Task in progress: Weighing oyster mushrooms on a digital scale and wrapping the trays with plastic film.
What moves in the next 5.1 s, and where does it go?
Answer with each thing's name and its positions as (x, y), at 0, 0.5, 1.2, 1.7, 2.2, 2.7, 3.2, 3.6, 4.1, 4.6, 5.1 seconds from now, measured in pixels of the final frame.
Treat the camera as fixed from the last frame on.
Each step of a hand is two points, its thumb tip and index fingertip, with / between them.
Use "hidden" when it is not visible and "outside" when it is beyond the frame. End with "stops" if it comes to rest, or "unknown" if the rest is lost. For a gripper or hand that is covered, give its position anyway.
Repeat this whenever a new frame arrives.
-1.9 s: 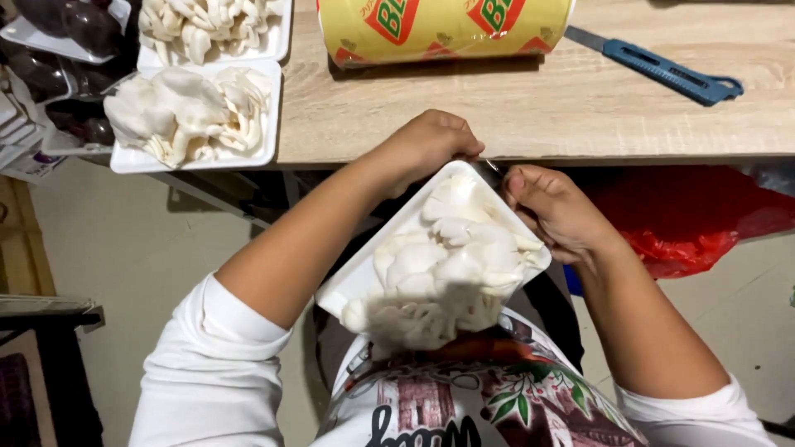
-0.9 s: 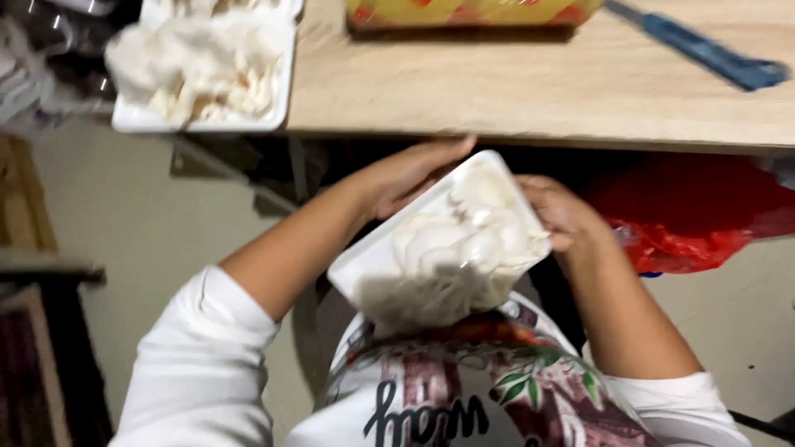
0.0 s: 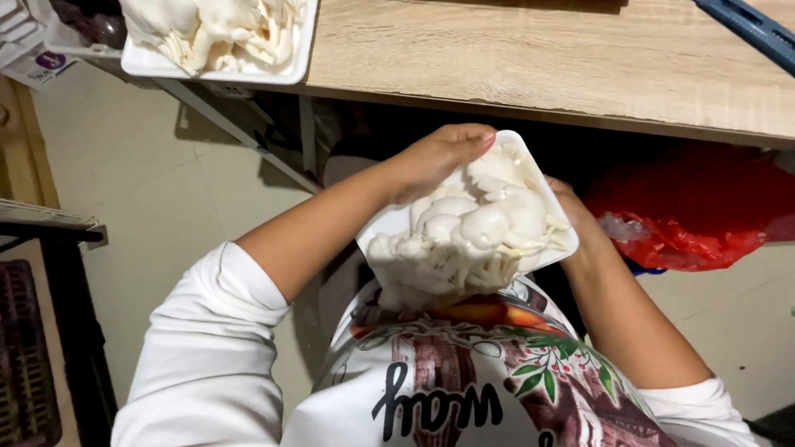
film-wrapped white foam tray of oyster mushrooms: (470, 223) (498, 188) (470, 189) (605, 120) (543, 104) (483, 178) (492, 196) (497, 196) (529, 204) (521, 216) (519, 218)
left hand: (496, 140)/(510, 143) (536, 84)/(552, 97) (576, 108)/(538, 111) (417, 270)/(419, 276) (434, 217)/(442, 189) (400, 156)/(425, 160) (434, 181)/(449, 209) (440, 178)/(454, 208) (469, 182)/(489, 173) (523, 142)/(512, 139) (532, 131)/(521, 136)
right hand: (556, 149)/(543, 156) (589, 152)/(567, 139) (580, 135)/(534, 123) (697, 152)/(648, 148) (636, 145)/(595, 117) (647, 166)/(647, 137) (543, 144)/(521, 139) (552, 144)/(549, 153) (603, 105)/(598, 126) (581, 119)/(574, 135) (576, 124)/(568, 146)

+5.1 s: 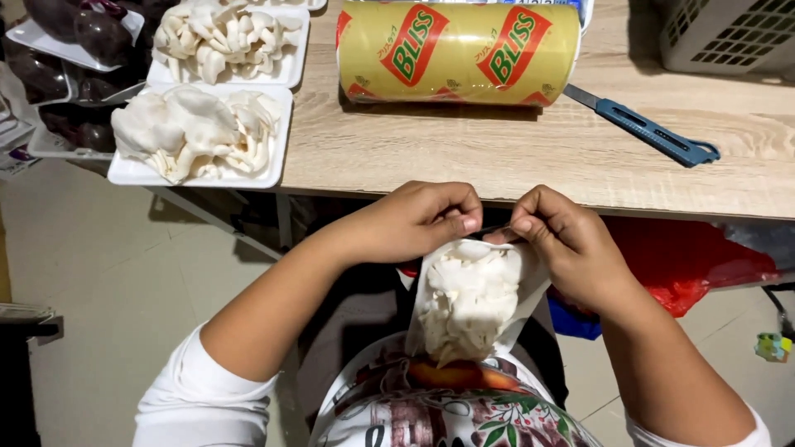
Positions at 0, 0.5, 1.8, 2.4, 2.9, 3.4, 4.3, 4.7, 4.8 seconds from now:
left hand: (476, 225)/(468, 227) (484, 223)/(482, 228) (465, 205)/(465, 217) (460, 201)/(460, 213) (475, 215)/(473, 226) (479, 216)/(476, 226) (479, 219)/(476, 227) (484, 222)/(477, 232) (486, 222)/(478, 231)
right hand: (512, 216)/(508, 233) (508, 217)/(508, 232) (543, 246)/(552, 254) (540, 208)/(543, 224) (531, 233)/(509, 242) (513, 246)/(497, 244) (534, 204)/(534, 215) (549, 221)/(521, 221) (529, 240)/(509, 240)

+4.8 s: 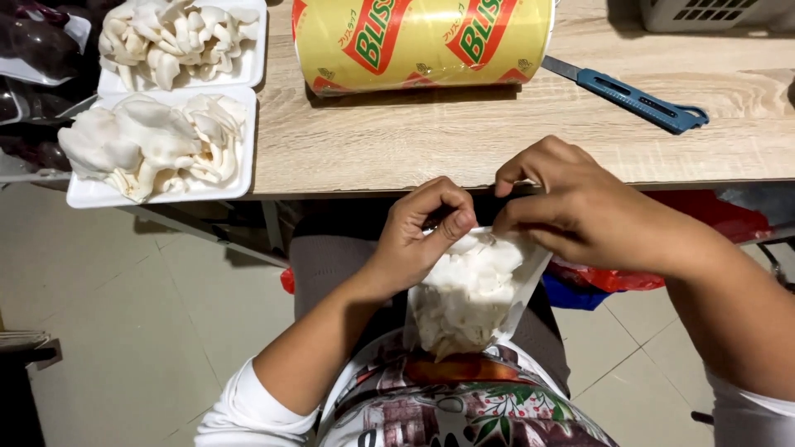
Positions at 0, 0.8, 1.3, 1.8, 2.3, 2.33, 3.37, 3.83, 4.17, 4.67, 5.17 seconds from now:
left hand: (474, 214)/(467, 224) (468, 212)/(463, 223) (468, 215)/(463, 225) (472, 225)/(468, 234) (467, 228)/(463, 237) (467, 227)/(464, 237) (468, 227)/(463, 237) (455, 218)/(453, 230) (447, 213)/(443, 227) (430, 210)/(432, 222) (434, 212)/(434, 222)
right hand: (521, 227)/(501, 229) (515, 242)/(501, 234) (519, 229)/(505, 222) (520, 208)/(515, 203) (521, 252)/(500, 244) (522, 252)/(500, 244) (559, 180)/(560, 193) (759, 271)/(791, 231) (721, 260)/(760, 220) (659, 189)/(583, 176) (535, 228)/(521, 224)

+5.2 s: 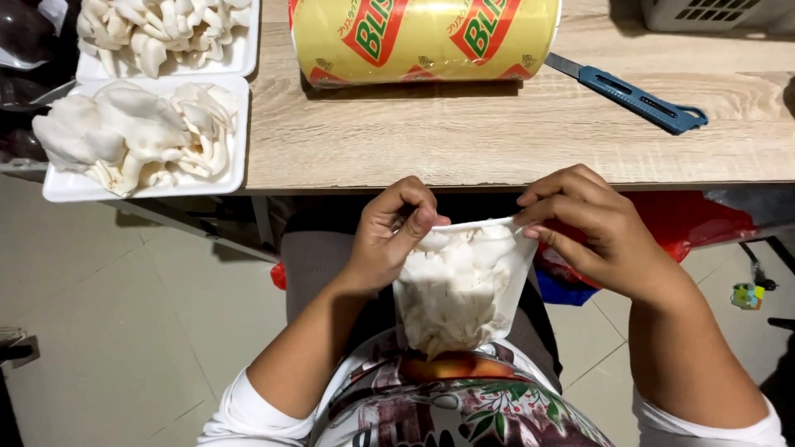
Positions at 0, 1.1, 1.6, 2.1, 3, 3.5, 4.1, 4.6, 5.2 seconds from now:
film-wrapped white foam tray of oyster mushrooms: (460, 286) (445, 288) (442, 291) (464, 296) (461, 298) (469, 297) (479, 296) (487, 286) (477, 294)
left hand: (432, 211)/(430, 222) (410, 171)/(416, 187) (411, 173)/(417, 190) (424, 176)/(425, 190) (425, 185)/(429, 199) (430, 190)/(424, 206) (453, 231)/(448, 240) (456, 235)/(465, 246) (453, 238)/(466, 243)
right hand: (532, 229)/(519, 224) (508, 203)/(500, 195) (472, 218)/(475, 229) (471, 197)/(472, 214) (483, 192)/(487, 214) (480, 200)/(499, 219) (484, 244)/(499, 253) (504, 241)/(490, 239) (560, 223)/(509, 228)

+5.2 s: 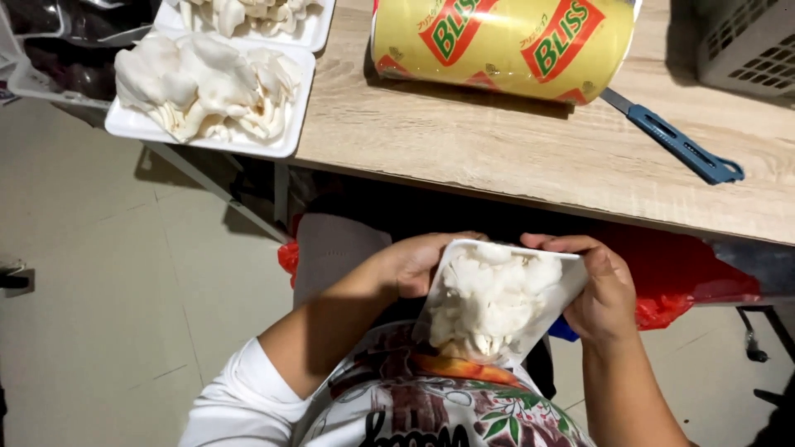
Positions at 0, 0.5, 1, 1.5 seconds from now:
film-wrapped white foam tray of oyster mushrooms: (501, 299) (503, 295) (464, 185) (506, 177)
left hand: (484, 243)/(495, 250) (444, 239)/(469, 238) (355, 157)/(405, 139) (361, 140)/(419, 114)
right hand: (601, 243)/(545, 241) (605, 229)/(546, 236) (645, 233)/(584, 208) (646, 211)/(617, 197)

